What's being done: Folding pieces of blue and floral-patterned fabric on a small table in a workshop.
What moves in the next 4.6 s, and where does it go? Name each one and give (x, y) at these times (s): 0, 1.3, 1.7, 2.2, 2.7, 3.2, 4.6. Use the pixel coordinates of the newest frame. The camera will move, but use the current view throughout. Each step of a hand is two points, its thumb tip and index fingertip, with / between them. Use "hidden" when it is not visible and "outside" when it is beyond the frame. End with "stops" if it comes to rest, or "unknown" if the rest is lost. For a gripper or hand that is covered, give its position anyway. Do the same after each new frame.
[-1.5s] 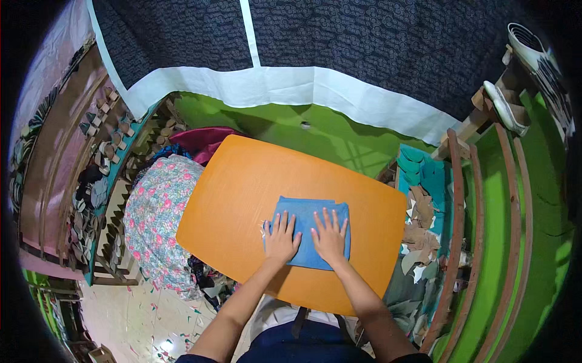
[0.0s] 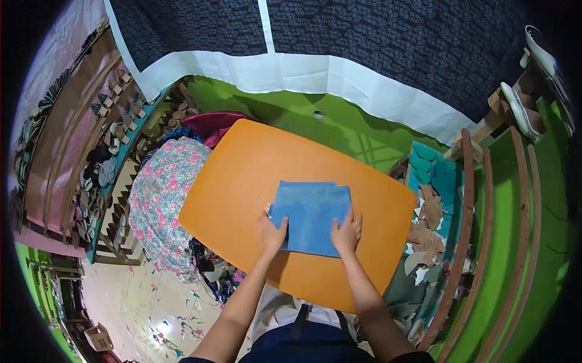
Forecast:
folded blue fabric: (311, 218) (323, 276) (331, 341) outside outside outside outside
left hand: (286, 219)/(268, 214) (316, 238)/(323, 252) (350, 313)/(345, 321) outside outside outside outside
right hand: (336, 220)/(349, 209) (328, 308)/(343, 296) outside/(341, 360) outside outside outside outside

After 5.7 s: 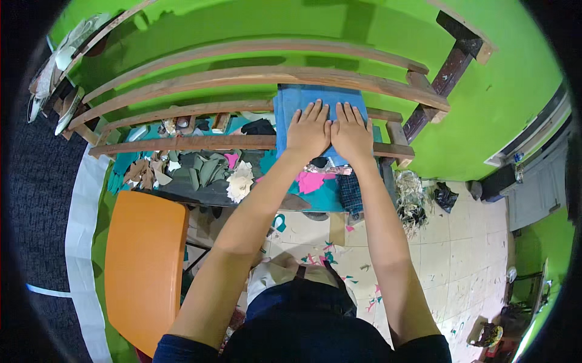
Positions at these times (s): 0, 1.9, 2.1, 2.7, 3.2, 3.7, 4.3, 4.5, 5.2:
left hand: (328, 123)/(325, 105) outside outside outside outside outside outside outside outside
right hand: (337, 123)/(342, 106) (205, 361)/(205, 361) (205, 362)/(205, 362) (208, 352)/(211, 349) (189, 360)/(196, 359) outside outside outside (117, 356)/outside

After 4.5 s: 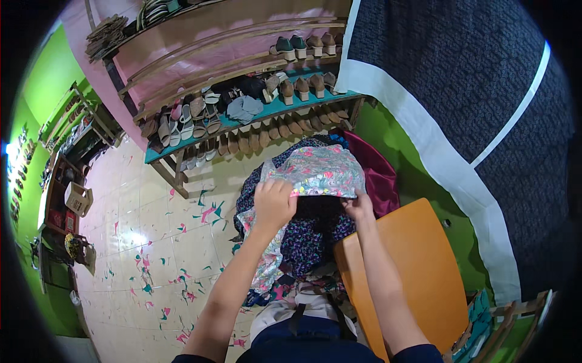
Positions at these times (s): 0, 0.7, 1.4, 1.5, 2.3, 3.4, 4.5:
light floral-patterned fabric: (307, 176) (319, 217) (346, 250) (344, 251) (380, 290) (389, 313) outside
left hand: (290, 195)/(285, 191) (295, 199)/(293, 196) (331, 230)/(325, 223) (327, 233)/(320, 228) (358, 275)/(352, 273) (357, 334)/(353, 335) (298, 360)/(294, 362)
right hand: (354, 186)/(348, 182) (404, 210)/(390, 198) (394, 306)/(383, 294) (384, 312)/(375, 301) (431, 346)/(433, 341) outside/(395, 362) outside

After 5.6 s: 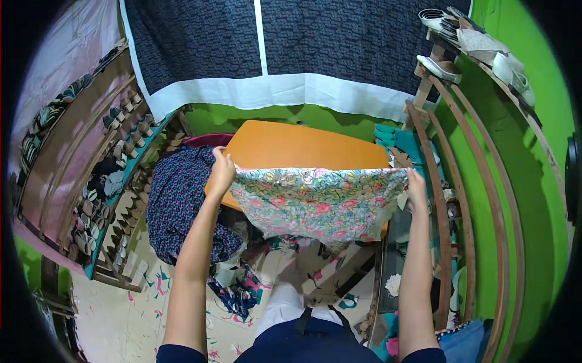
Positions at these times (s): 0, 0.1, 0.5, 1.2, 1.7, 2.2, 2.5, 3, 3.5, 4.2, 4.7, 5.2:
light floral-patterned fabric: (316, 203) (312, 200) (310, 177) (304, 181) (303, 190) (303, 190) (303, 190) (306, 196) (302, 202) (308, 182) (306, 181) (297, 179)
left hand: (228, 155)/(223, 150) (230, 153)/(228, 147) (246, 109)/(248, 106) (257, 108)/(254, 105) (283, 193)/(280, 181) (244, 218)/(235, 207) (247, 225)/(225, 215) (246, 233)/(246, 235) (241, 230)/(242, 229) (245, 206)/(231, 199) (252, 195)/(244, 188) (236, 177)/(238, 180)
right hand: (407, 170)/(401, 172) (399, 168)/(395, 169) (386, 128)/(383, 126) (362, 126)/(359, 127) (332, 195)/(334, 183) (353, 209)/(357, 198) (353, 229)/(364, 221) (349, 253)/(366, 252) (358, 249)/(355, 244) (370, 212)/(378, 214) (344, 204)/(346, 203) (359, 193)/(359, 185)

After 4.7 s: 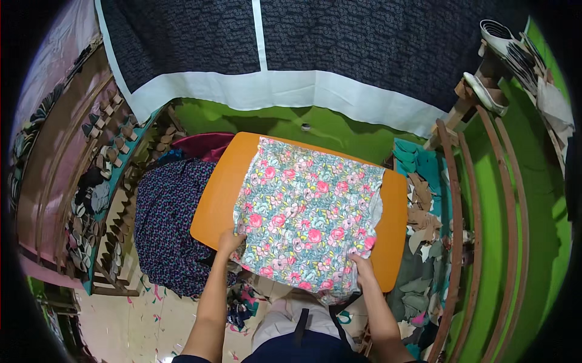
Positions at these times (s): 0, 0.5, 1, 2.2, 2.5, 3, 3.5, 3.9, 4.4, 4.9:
light floral-patterned fabric: (307, 218) (296, 229) (279, 290) (306, 234) (302, 225) (305, 223) (305, 223) (303, 224) (284, 210) (277, 205)
left hand: (244, 235)/(235, 224) (220, 229)/(224, 228) (185, 270)/(188, 266) (236, 178)/(235, 183) (237, 175)/(235, 177) (293, 189)/(290, 176) (247, 203)/(243, 191) (256, 184)/(253, 170) (222, 203)/(220, 200) (214, 241)/(209, 240)
right hand: (349, 255)/(350, 249) (367, 253)/(369, 241) (383, 299)/(389, 286) (372, 188)/(372, 182) (370, 175)/(367, 173) (315, 187)/(317, 171) (354, 196)/(362, 183) (358, 235)/(381, 226) (353, 191)/(355, 184) (269, 246)/(274, 222)

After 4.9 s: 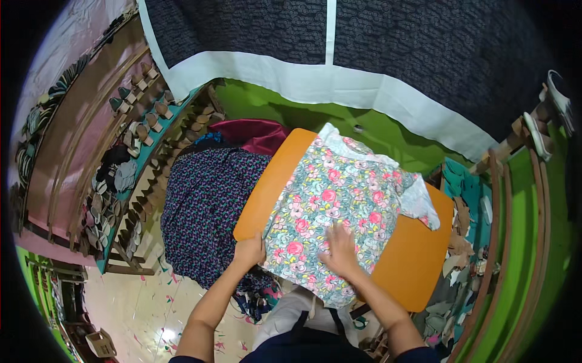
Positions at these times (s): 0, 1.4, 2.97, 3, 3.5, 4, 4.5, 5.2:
light floral-patterned fabric: (335, 211) (336, 230) (343, 203) (343, 202) (335, 206) (330, 207) (330, 209) (340, 204)
left hand: (261, 242)/(255, 239) (282, 221)/(276, 221) (291, 226)/(280, 225) (291, 227)/(280, 225) (277, 242)/(276, 245) (305, 245)/(296, 230) (382, 240)/(380, 222) (353, 219)/(347, 204)
right hand: (322, 253)/(330, 229) (382, 249)/(380, 251) (303, 189)/(293, 184) (299, 190)/(289, 186) (281, 199)/(277, 194) (344, 215)/(345, 200) (417, 206)/(421, 207) (346, 219)/(348, 197)

